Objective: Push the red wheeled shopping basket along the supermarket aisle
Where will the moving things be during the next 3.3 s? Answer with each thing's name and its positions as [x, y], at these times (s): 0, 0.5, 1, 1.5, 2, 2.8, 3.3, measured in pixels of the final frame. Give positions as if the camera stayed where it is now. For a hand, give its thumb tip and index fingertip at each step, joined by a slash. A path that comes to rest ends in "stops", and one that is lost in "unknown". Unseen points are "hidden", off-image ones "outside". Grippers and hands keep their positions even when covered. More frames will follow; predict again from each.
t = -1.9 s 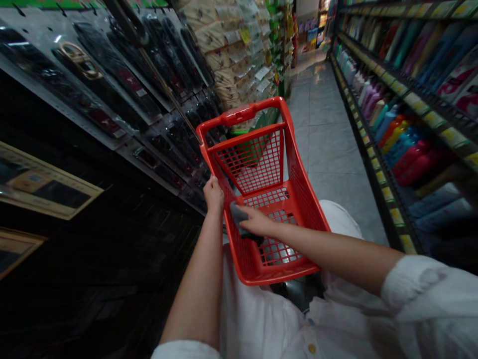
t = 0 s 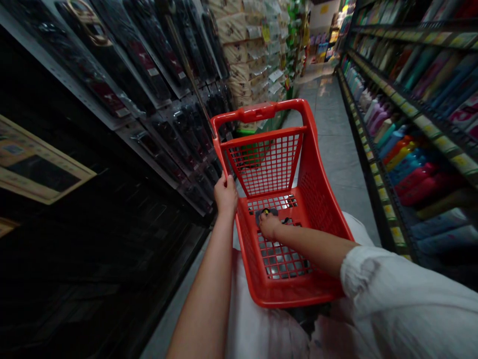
dark gray cleaning cloth: [266, 218] [259, 225] [289, 207] [274, 209] [261, 232] [265, 257] [286, 220]
right hand: [261, 235]/[258, 228] [258, 235]/[254, 232] [281, 214]/[279, 208] [274, 216]/[270, 212] [263, 251]/[257, 243] [281, 283]/[274, 276] [285, 230]/[277, 224]

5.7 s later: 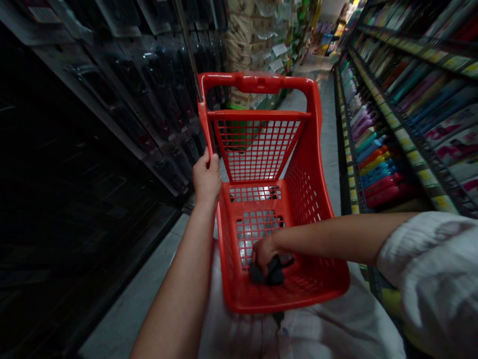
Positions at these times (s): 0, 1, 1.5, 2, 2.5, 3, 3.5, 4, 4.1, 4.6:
dark gray cleaning cloth: [269, 270] [293, 269] [284, 255] [289, 260] [293, 263] [289, 227] [263, 248] [261, 237] [248, 264] [266, 278]
left hand: [219, 152]/[220, 145] [217, 152]/[220, 146] [218, 152]/[220, 145] [218, 152]/[221, 145] [216, 152]/[219, 145] [216, 152]/[219, 145] [216, 153]/[220, 145] [216, 161]/[209, 149] [219, 174]/[207, 160] [219, 200]/[215, 181]
right hand: [263, 279]/[256, 275] [302, 279]/[286, 283] [292, 271]/[268, 255] unknown

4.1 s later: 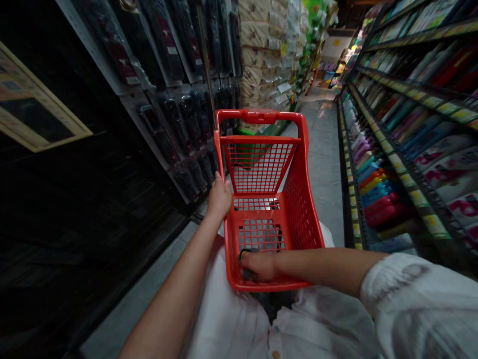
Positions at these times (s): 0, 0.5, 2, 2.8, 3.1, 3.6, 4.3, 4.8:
red wheeled shopping basket: [264, 201] [266, 199] [265, 186] [278, 187] [294, 185] [311, 187] [286, 190] [279, 190]
dark gray cleaning cloth: [246, 263] [258, 264] [267, 241] [271, 245] [250, 231] [277, 238] [280, 217] [262, 211]
left hand: [228, 182]/[220, 171] [226, 201]/[224, 186] [231, 187]/[224, 172] [242, 183]/[243, 169] [250, 174]/[251, 166] [254, 177]/[253, 182] [232, 174]/[231, 180] [227, 172]/[223, 168]
right hand: [255, 276]/[247, 271] [252, 274]/[244, 261] [277, 255]/[268, 256] [279, 261]/[272, 263] [248, 242]/[240, 238] [294, 254]/[288, 260] [285, 231]/[278, 229] [263, 228]/[261, 230]

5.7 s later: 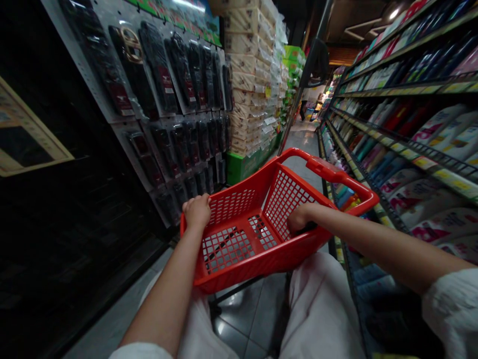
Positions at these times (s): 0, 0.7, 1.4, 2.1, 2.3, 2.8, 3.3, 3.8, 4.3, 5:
red wheeled shopping basket: [258, 224] [255, 223] [252, 227] [264, 220] [262, 219] [256, 219] [252, 216] [254, 214] [260, 210] [256, 203]
dark gray cleaning cloth: [300, 225] [311, 219] [323, 199] [354, 191] [334, 197] [336, 196] [364, 178] [324, 169] [344, 179] [305, 203]
left hand: [208, 200]/[209, 201] [209, 199]/[209, 201] [202, 199]/[202, 197] [304, 226]/[301, 233] [298, 228]/[294, 235] [286, 222]/[273, 233] [288, 216]/[275, 226] [289, 215]/[278, 226] [296, 210]/[283, 221] [296, 201]/[284, 212]
right hand: [293, 237]/[295, 240] [298, 229]/[298, 230] [311, 213]/[315, 216] [341, 201]/[338, 195] [329, 208]/[323, 201] [324, 207]/[318, 198] [354, 181]/[351, 172] [321, 184]/[316, 176] [338, 171]/[332, 169] [296, 208]/[301, 193]

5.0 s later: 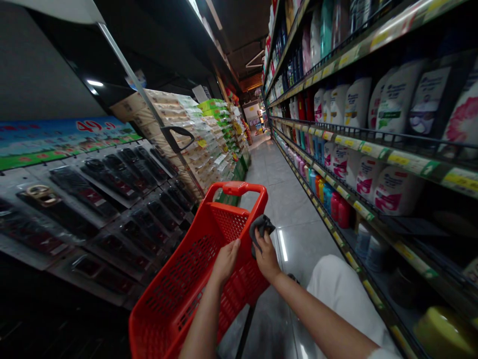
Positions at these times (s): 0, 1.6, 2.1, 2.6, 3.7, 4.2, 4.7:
dark gray cleaning cloth: [261, 230] [257, 218] [248, 226] [261, 207] [254, 219] [249, 228] [251, 224]
right hand: [256, 240]/[253, 224] [257, 233]/[250, 215] [248, 244]/[236, 231] [262, 224]/[256, 203] [251, 227]/[248, 213] [251, 233]/[243, 221] [252, 235]/[242, 223]

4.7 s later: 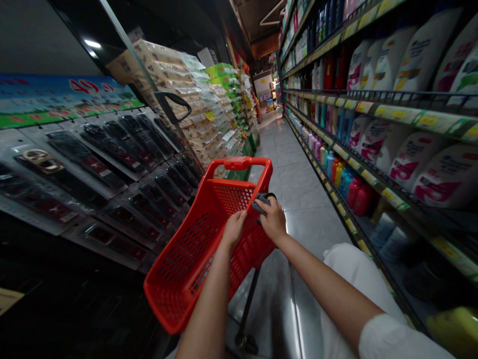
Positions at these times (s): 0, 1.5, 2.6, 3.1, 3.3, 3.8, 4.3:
red wheeled shopping basket: hidden [215, 238] [217, 231] [219, 229] [218, 229] [218, 232] [220, 228]
dark gray cleaning cloth: [263, 204] [276, 220] [265, 202] [267, 225] [268, 236] [266, 195] [268, 209]
right hand: [264, 215]/[253, 203] [276, 220]/[270, 210] [263, 203]/[264, 190] unknown

